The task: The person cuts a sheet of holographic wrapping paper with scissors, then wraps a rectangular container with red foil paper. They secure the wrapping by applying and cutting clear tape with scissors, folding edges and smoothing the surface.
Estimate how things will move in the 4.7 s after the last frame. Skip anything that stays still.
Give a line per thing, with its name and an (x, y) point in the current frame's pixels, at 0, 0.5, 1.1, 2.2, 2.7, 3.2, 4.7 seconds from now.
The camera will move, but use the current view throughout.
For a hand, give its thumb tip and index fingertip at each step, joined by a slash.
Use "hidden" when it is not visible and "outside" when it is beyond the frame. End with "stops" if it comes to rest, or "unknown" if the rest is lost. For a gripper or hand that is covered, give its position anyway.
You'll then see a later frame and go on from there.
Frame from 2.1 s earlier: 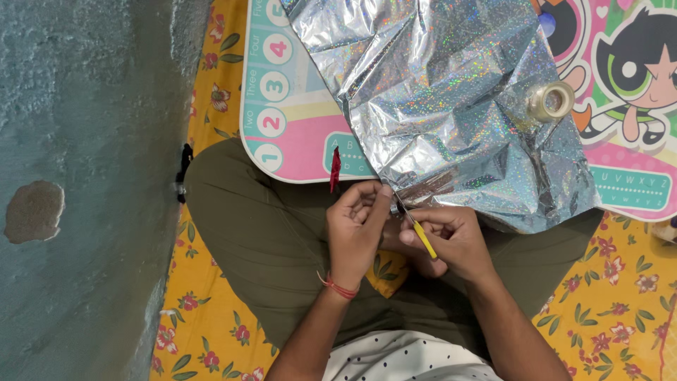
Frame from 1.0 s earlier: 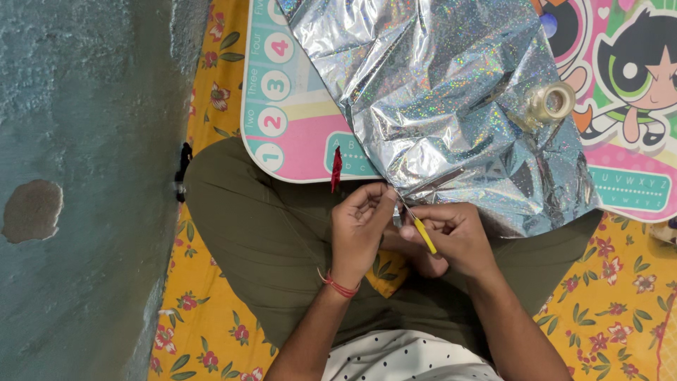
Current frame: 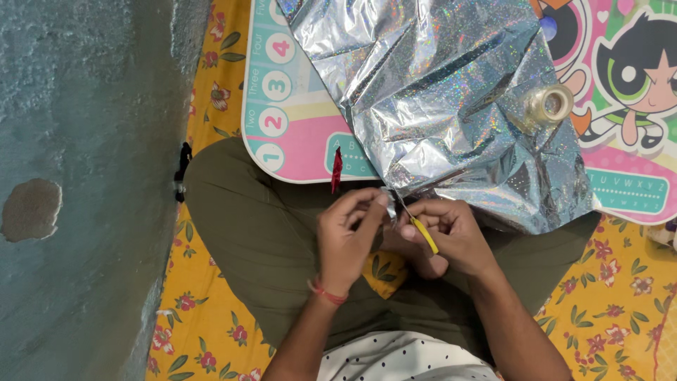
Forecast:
yellow-handled scissors: (416, 223) (411, 237) (406, 216) (406, 207) (408, 206) (407, 203) (403, 200)
silver holographic and red foil wrapping sheet: (440, 102) (440, 102) (428, 95) (432, 90) (430, 87) (424, 85) (418, 78)
small red and silver foil scrap: (388, 205) (345, 188) (273, 158) stops
left hand: (384, 202)/(386, 196) (306, 152)/(299, 162) (355, 179)/(368, 162) (370, 180)/(374, 176) stops
right hand: (408, 234)/(404, 227) (404, 251)/(403, 247) (399, 223)/(395, 223) (399, 213)/(393, 214) (402, 215)/(395, 209) (402, 209)/(394, 209) (395, 208)/(394, 211)

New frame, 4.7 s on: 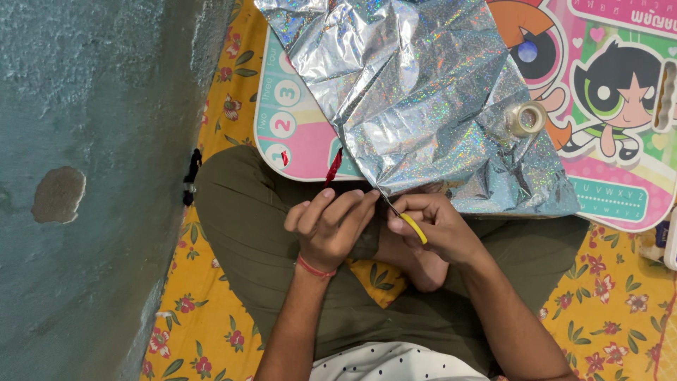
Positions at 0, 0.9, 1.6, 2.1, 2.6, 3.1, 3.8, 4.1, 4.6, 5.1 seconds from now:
yellow-handled scissors: (403, 217) (426, 201) (435, 183) (402, 229) (402, 227) (399, 215) (401, 214) (399, 211) stops
silver holographic and red foil wrapping sheet: (418, 104) (421, 107) (431, 116) (431, 116) (431, 116) (431, 116) (441, 107) stops
left hand: (370, 198)/(375, 194) (358, 192)/(357, 186) (312, 177)/(306, 203) (286, 193)/(291, 175) (360, 194)/(360, 176) (359, 189)/(356, 179) (365, 174)/(368, 165) (364, 168)/(361, 165) stops
right hand: (395, 224)/(394, 227) (416, 210)/(416, 188) (427, 197)/(435, 168) (389, 238)/(389, 235) (393, 237)/(391, 237) (391, 221)/(383, 220) (396, 220)/(387, 220) (390, 217)/(384, 220) (390, 213)/(382, 215) (391, 212)/(383, 217)

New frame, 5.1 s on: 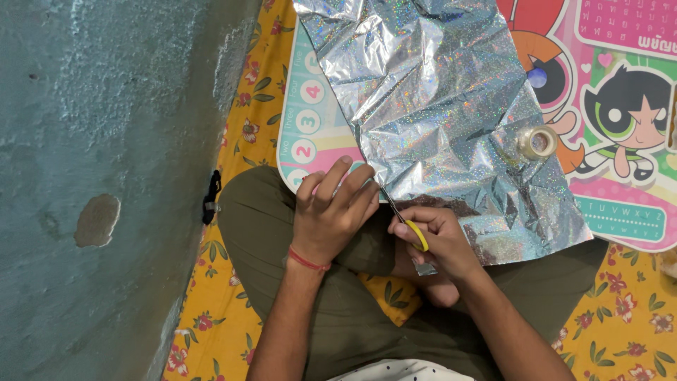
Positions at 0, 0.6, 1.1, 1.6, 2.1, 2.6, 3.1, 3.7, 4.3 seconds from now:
yellow-handled scissors: (407, 222) (407, 221) (405, 217) (403, 216) (402, 215) (400, 215) (399, 213) (400, 232) (500, 248)
silver holographic and red foil wrapping sheet: (438, 125) (437, 124) (437, 124) (437, 124) (433, 124) (431, 123) (429, 121) stops
left hand: (372, 183)/(370, 183) (373, 184)/(373, 181) (374, 186)/(374, 183) (374, 189)/(375, 184) (375, 189)/(373, 187) (373, 191)/(372, 190) (374, 193)/(373, 188) (301, 171)/(300, 164) (348, 142)/(349, 119)
right hand: (400, 226)/(393, 232) (400, 226)/(392, 226) (397, 224)/(393, 227) (395, 224)/(389, 224) (393, 224)/(388, 224) (392, 224)/(385, 222) (389, 222)/(388, 225) (391, 241)/(393, 240) (493, 251)/(501, 228)

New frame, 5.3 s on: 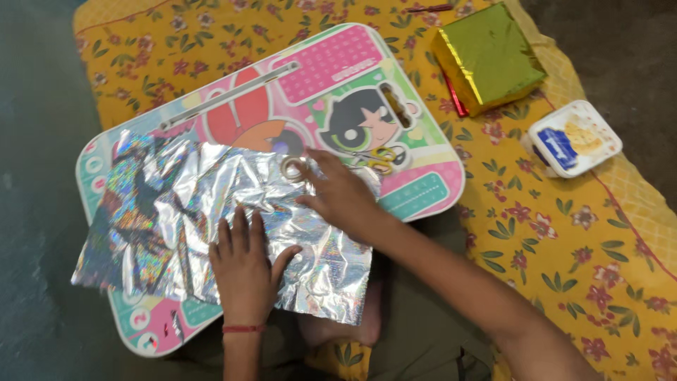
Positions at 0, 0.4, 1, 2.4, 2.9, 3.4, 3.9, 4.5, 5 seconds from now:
silver holographic and red foil wrapping sheet: (227, 222) (233, 228) (264, 199) (257, 211) (267, 221) (275, 220) (249, 238) (259, 214) (270, 216)
roll of clear tape: (294, 169) (345, 145) (392, 127) stops
white rectangular Amul container: (572, 139) (572, 139) (556, 157) (258, 186) (260, 204) (248, 218) (242, 219) (251, 204) (250, 214)
left hand: (297, 247)/(252, 213) (305, 238)/(252, 216) (289, 232)/(250, 211) (266, 273)/(246, 259) (175, 298)/(152, 296) (162, 315)/(119, 316) (131, 307)/(77, 303) (273, 267)/(245, 239) (292, 254)/(263, 244)
right hand: (303, 202)/(298, 166) (338, 161)/(334, 151) (552, 164)/(584, 166) (312, 190)/(320, 186) (318, 203)/(324, 193) (309, 220)/(309, 176) (300, 227)/(300, 182) (295, 221)/(295, 189) (302, 230)/(304, 192)

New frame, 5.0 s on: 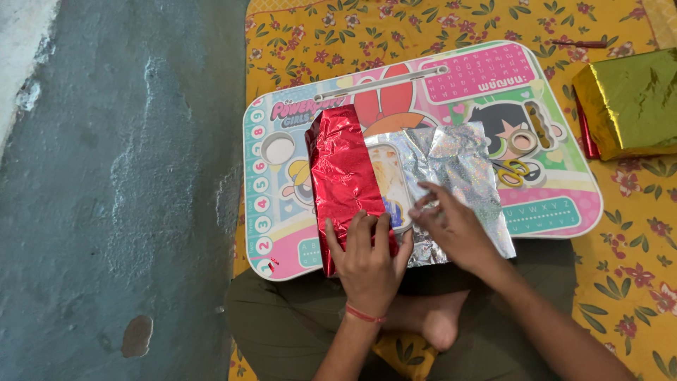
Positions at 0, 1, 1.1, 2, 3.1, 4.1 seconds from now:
silver holographic and red foil wrapping sheet: (404, 190) (373, 240) (373, 243) (358, 213) (363, 222) (376, 226)
roll of clear tape: (521, 142) (521, 142) (521, 142) (521, 142) (521, 142) (411, 179)
white rectangular Amul container: (379, 188) (354, 216) (355, 215) (359, 211) stops
left hand: (405, 233)/(384, 216) (331, 258)/(313, 216) (358, 256)/(324, 209) (352, 242)/(337, 211) (421, 371)/(439, 276) (359, 201)/(353, 188)
right hand: (414, 217)/(420, 186) (388, 242)/(371, 198) (385, 238)/(368, 178) (395, 217)/(378, 190) (449, 195)/(451, 176) (414, 200)/(418, 159)

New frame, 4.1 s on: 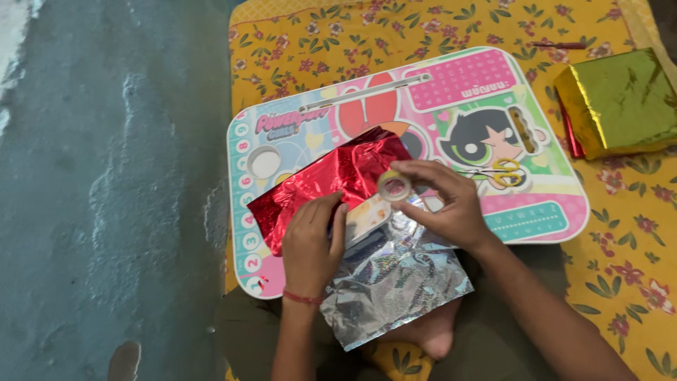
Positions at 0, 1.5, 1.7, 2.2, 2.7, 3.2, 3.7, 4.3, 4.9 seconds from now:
silver holographic and red foil wrapping sheet: (362, 233) (359, 231) (354, 228) (348, 218) (340, 208) (342, 208) (342, 198) stops
roll of clear tape: (395, 186) (350, 211) (363, 215) (353, 226) (348, 222) (341, 216) (341, 220) (338, 216) (345, 226)
left hand: (344, 208)/(338, 196) (359, 207)/(340, 186) (383, 237)/(347, 197) (366, 229)/(346, 202) (379, 220)/(310, 182) (369, 216)/(311, 182) (364, 224)/(356, 218) (373, 234)/(350, 223) (381, 240)/(352, 232)
right hand: (399, 206)/(401, 166) (383, 209)/(379, 195) (395, 210)/(391, 197) (371, 214)/(372, 204) (366, 210)/(367, 201) (351, 202)/(351, 189) (357, 204)/(359, 197) (348, 202)/(350, 196) (348, 204)/(351, 197)

